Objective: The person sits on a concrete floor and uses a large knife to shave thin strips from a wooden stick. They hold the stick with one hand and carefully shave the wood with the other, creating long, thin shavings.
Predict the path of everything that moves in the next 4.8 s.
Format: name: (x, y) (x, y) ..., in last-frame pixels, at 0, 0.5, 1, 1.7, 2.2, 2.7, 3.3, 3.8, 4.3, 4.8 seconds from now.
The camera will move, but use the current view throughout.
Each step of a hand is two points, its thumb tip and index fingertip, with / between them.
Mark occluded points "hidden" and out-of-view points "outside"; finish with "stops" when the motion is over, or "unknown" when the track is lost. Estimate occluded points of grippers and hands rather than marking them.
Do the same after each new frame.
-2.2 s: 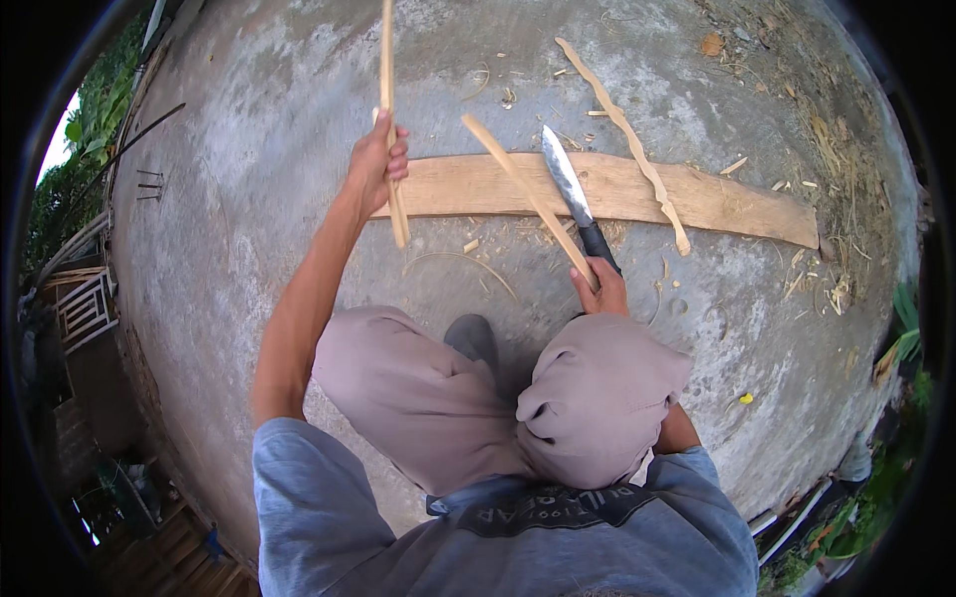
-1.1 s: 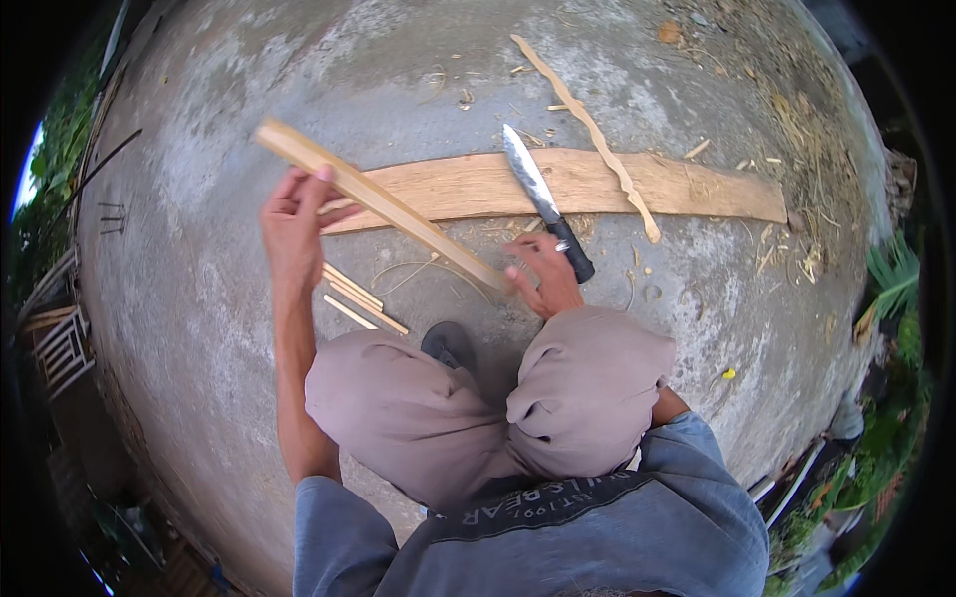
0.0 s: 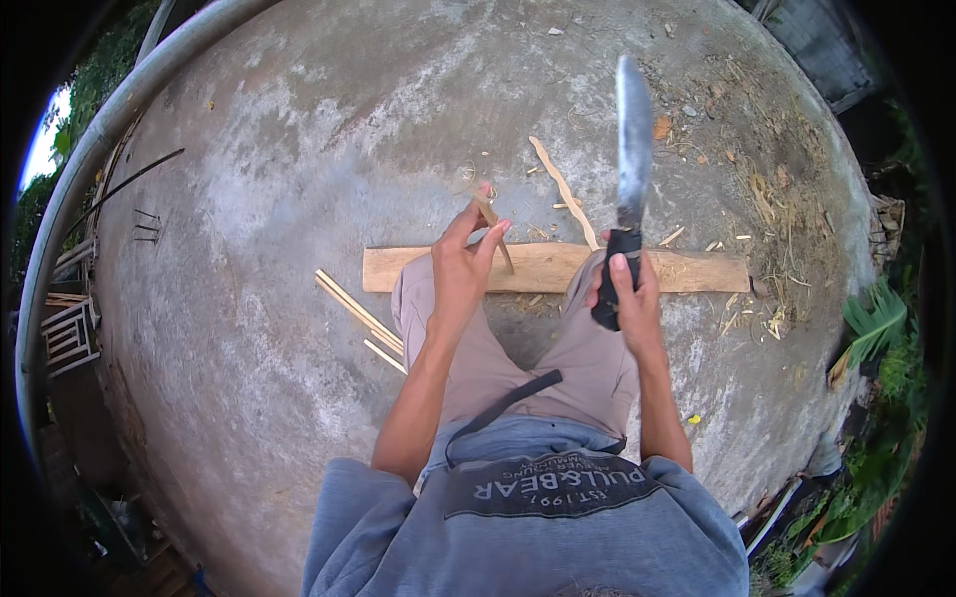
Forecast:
large knife with black handle: (630, 197) (576, 242) (557, 238) (557, 241) (557, 242) (557, 242) (550, 249) (534, 266) (523, 259) (495, 255)
wide flat bamboo stick: (496, 233) (535, 241) (533, 241) (534, 243) (535, 242) (535, 243) (530, 245) (524, 271) (515, 273) (494, 273)
left hand: (505, 227)/(484, 188) (538, 252)/(532, 224) (540, 254)/(529, 226) (541, 255)/(530, 226) (542, 257)/(531, 227) (542, 258)/(533, 229) (532, 267)/(516, 233) (590, 99)/(575, 39) (572, 122)/(562, 78) (522, 112)/(516, 74)
right hand: (607, 260)/(603, 243) (571, 295)/(565, 257) (565, 281)/(548, 248) (567, 282)/(549, 249) (567, 285)/(549, 251) (569, 284)/(557, 245) (566, 300)/(557, 251) (549, 315)/(547, 261) (542, 306)/(540, 258) (518, 305)/(514, 255)

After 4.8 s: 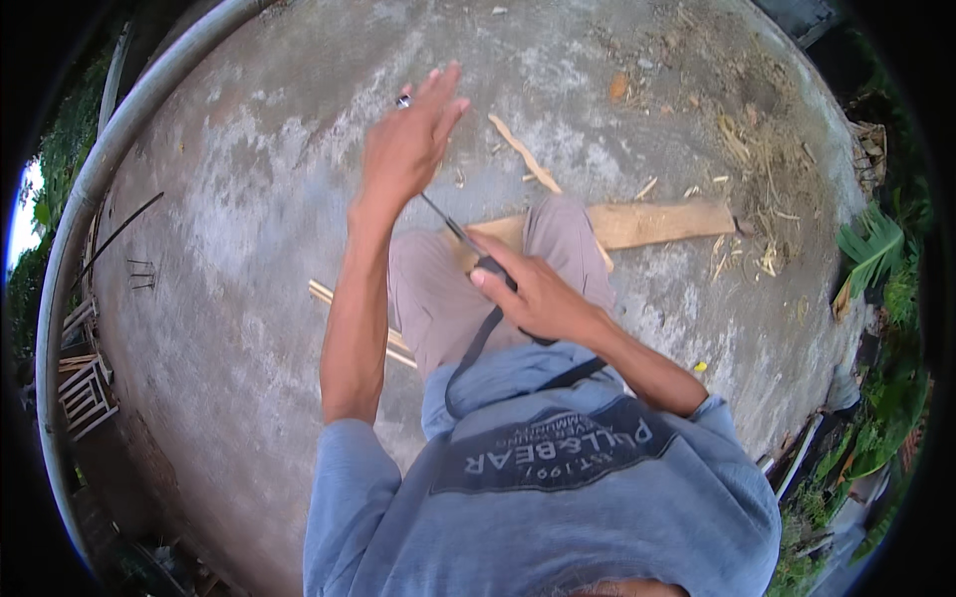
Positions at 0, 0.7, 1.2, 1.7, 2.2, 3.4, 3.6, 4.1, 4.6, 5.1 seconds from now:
large knife with black handle: (459, 233) (417, 234) (438, 197) (449, 255) (448, 259) (470, 224) (466, 223) (498, 215) (509, 186) (477, 140)
wide flat bamboo stick: (457, 248) (430, 242) (444, 212) (436, 261) (445, 261) (471, 235) (467, 222) (483, 212) (492, 202) (467, 172)
left hand: (456, 97)/(446, 63) (349, 259)/(345, 241) (464, 233)/(460, 220) (462, 266)/(456, 247) (460, 263)/(460, 241) (482, 255)/(463, 230) (480, 248)/(462, 226) (409, 273)/(405, 268) (406, 261)/(407, 259) (478, 110)/(458, 101)
right hand: (482, 273)/(475, 229) (470, 279)/(478, 253) (477, 232)/(488, 204) (478, 297)/(464, 263) (474, 301)/(464, 265) (490, 281)/(488, 230) (496, 280)/(491, 229) (506, 250)/(510, 215) (511, 222)/(517, 204) (493, 172)/(504, 171)

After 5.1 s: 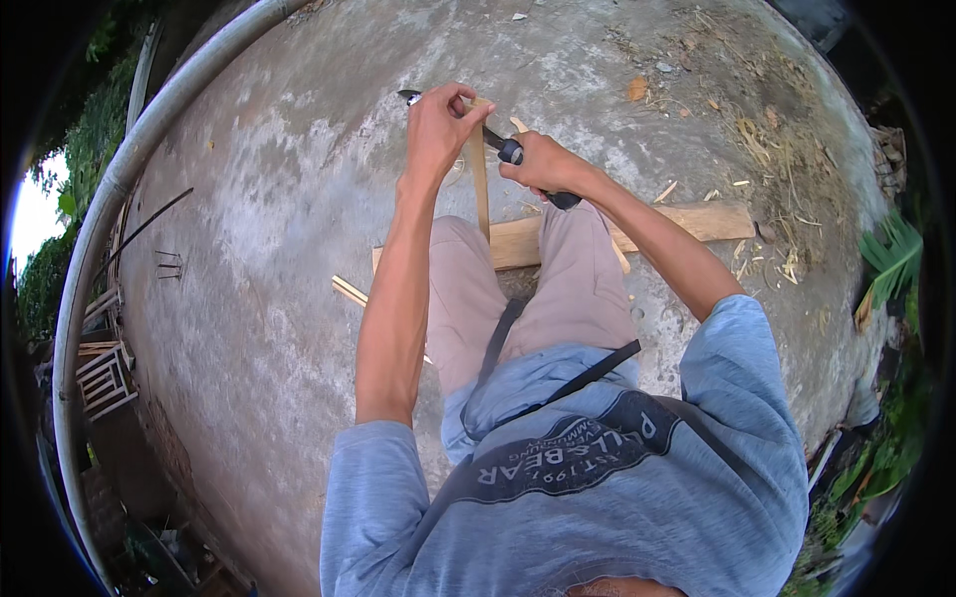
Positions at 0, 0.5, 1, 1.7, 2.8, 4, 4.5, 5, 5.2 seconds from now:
large knife with black handle: (490, 139) (496, 127) (498, 120) (498, 155) (484, 205) (496, 240) (482, 258) (486, 259) (470, 254)
wide flat bamboo stick: (480, 169) (486, 147) (493, 142) (477, 150) (452, 163) (478, 200) (433, 232) (428, 240) (431, 243)
thin curved bamboo shaving: hidden hidden hidden (485, 115) (460, 135) (522, 160) (498, 173) (541, 179) (522, 183)
left hand: (489, 109)/(470, 101) (496, 98)/(482, 101) (500, 101)/(490, 103) (473, 108)/(468, 116) (413, 120)/(416, 123) (444, 154)/(441, 173) (363, 218)/(377, 240) (360, 235)/(372, 259) (366, 238)/(378, 262)
right hand: (505, 170)/(517, 169) (512, 159)/(526, 157) (527, 152)/(536, 141) (517, 178)/(524, 164) (505, 226)/(515, 218) (510, 263)/(518, 252) (483, 281)/(500, 276) (486, 267)/(496, 277) (467, 272)/(484, 274)

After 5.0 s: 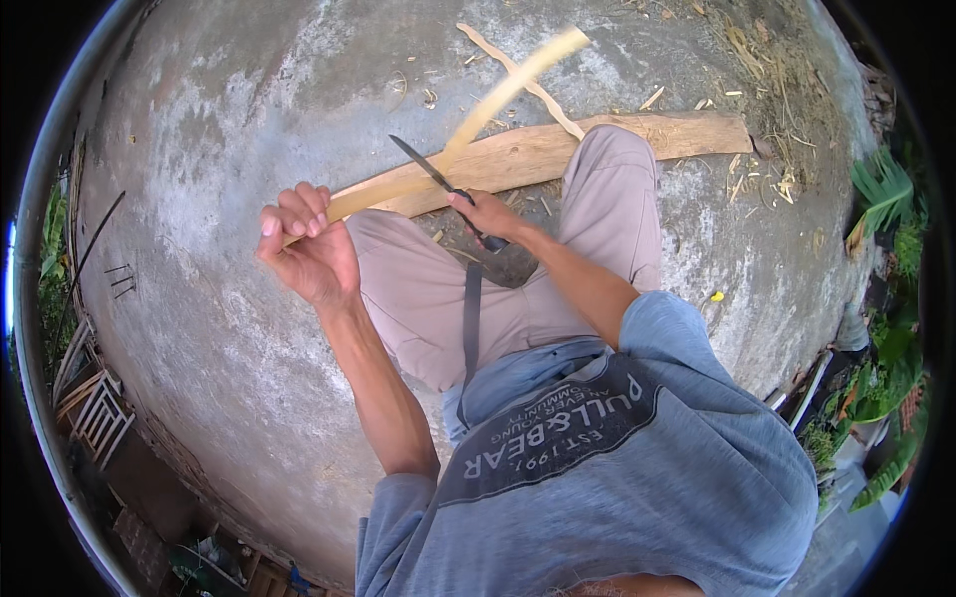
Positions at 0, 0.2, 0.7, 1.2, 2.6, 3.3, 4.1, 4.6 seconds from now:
large knife with black handle: (450, 190) (429, 189) (454, 192) (462, 189) (454, 185) (527, 136) (507, 133) (397, 184)
wide flat bamboo stick: (369, 199) (373, 202) (372, 205) (382, 208) (376, 204) (364, 195) (401, 181) (373, 248)
thin curved bamboo shaving: (506, 90) (485, 96) (509, 94) (538, 112) (517, 90) (562, 101) (572, 95) (572, 95)
left hand: (275, 217)/(299, 241) (283, 220)/(308, 245) (283, 227)/(307, 251) (305, 235)/(325, 258) (287, 244)/(312, 264) (274, 198)/(300, 215) (321, 139)/(379, 163) (290, 272)/(351, 266)
right hand: (450, 201)/(463, 209) (429, 213)/(450, 210) (450, 202)/(466, 210) (464, 198)/(475, 212) (458, 201)/(474, 205) (515, 145)/(508, 167) (485, 161)/(491, 170) (391, 217)/(419, 207)

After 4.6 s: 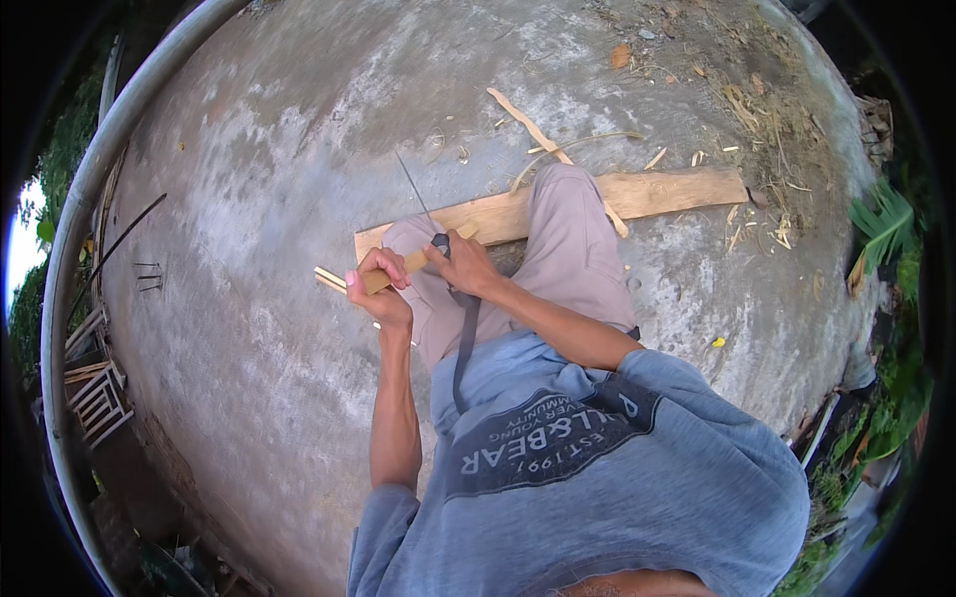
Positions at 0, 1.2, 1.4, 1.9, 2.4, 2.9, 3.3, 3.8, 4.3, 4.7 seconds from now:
large knife with black handle: (432, 224) (508, 197) (508, 198) (509, 196) (509, 198) (512, 191) (504, 190) (512, 198) (510, 196) (502, 188)
wide flat bamboo stick: (412, 264) (494, 190) (496, 190) (498, 188) (498, 186) (501, 182) (483, 201) (487, 200) stops
left hand: (341, 273)/(391, 279) (470, 165)/(494, 202) (472, 165)/(496, 202) (473, 164)/(501, 199) (473, 165)/(502, 199) (474, 167)/(505, 196) (402, 200)/(405, 172) (522, 51)/(518, 4) (524, 56)/(515, 20) (481, 44)/(446, 2)
right hand: (425, 251)/(448, 246) (522, 221)/(497, 220) (523, 222)/(499, 221) (522, 221)/(498, 217) (518, 227)/(502, 201) (521, 221)/(508, 186) (512, 223)/(503, 186) (516, 222)/(510, 188) (516, 230)/(515, 199) (505, 220)/(505, 188)

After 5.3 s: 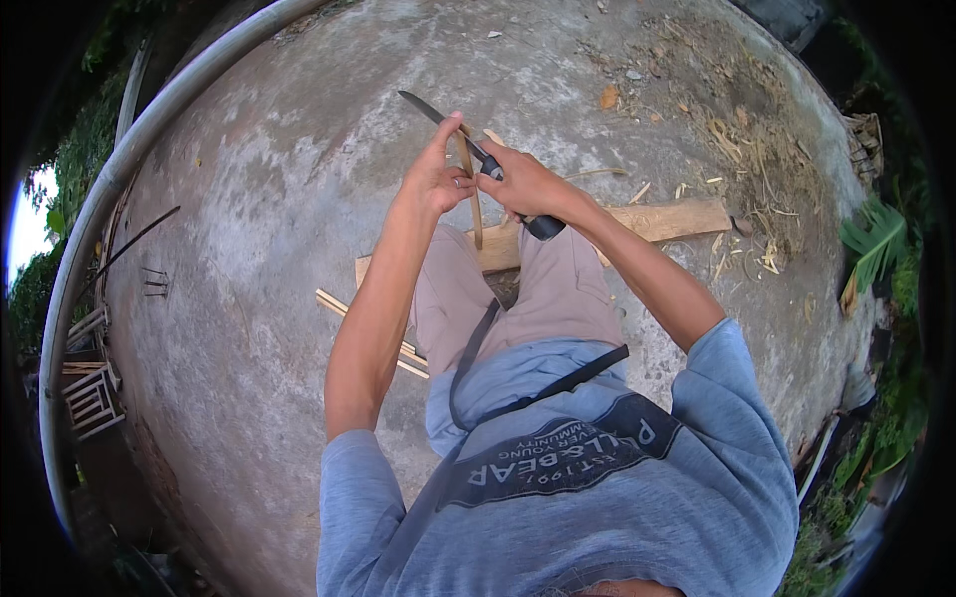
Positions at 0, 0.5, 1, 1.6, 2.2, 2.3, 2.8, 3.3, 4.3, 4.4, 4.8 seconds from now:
large knife with black handle: (481, 157) (494, 139) (483, 140) (476, 175) (482, 185) (483, 186) (482, 201) (496, 213) (482, 244) (493, 251) (487, 243)
wide flat bamboo stick: (471, 187) (483, 168) (480, 166) (471, 174) (474, 175) (476, 176) (475, 183) (482, 191) (448, 201) (459, 201) (443, 193)
left hand: (456, 111)/(455, 154) (471, 106)/(467, 131) (458, 105)/(450, 134) (432, 107)/(435, 138) (467, 125)/(455, 136) (468, 124)/(466, 138) (448, 126)/(462, 141) (461, 128)/(474, 151) (400, 148)/(427, 171) (425, 142)/(447, 168) (410, 138)/(436, 156)
right hand: (483, 182)/(482, 149) (494, 159)/(489, 130) (496, 168)/(494, 133) (484, 191)/(491, 176) (490, 206)/(497, 198) (491, 208)/(498, 199) (483, 221)/(494, 219) (505, 231)/(514, 220) (484, 262)/(496, 259) (488, 265)/(501, 261) (484, 251)/(498, 242)

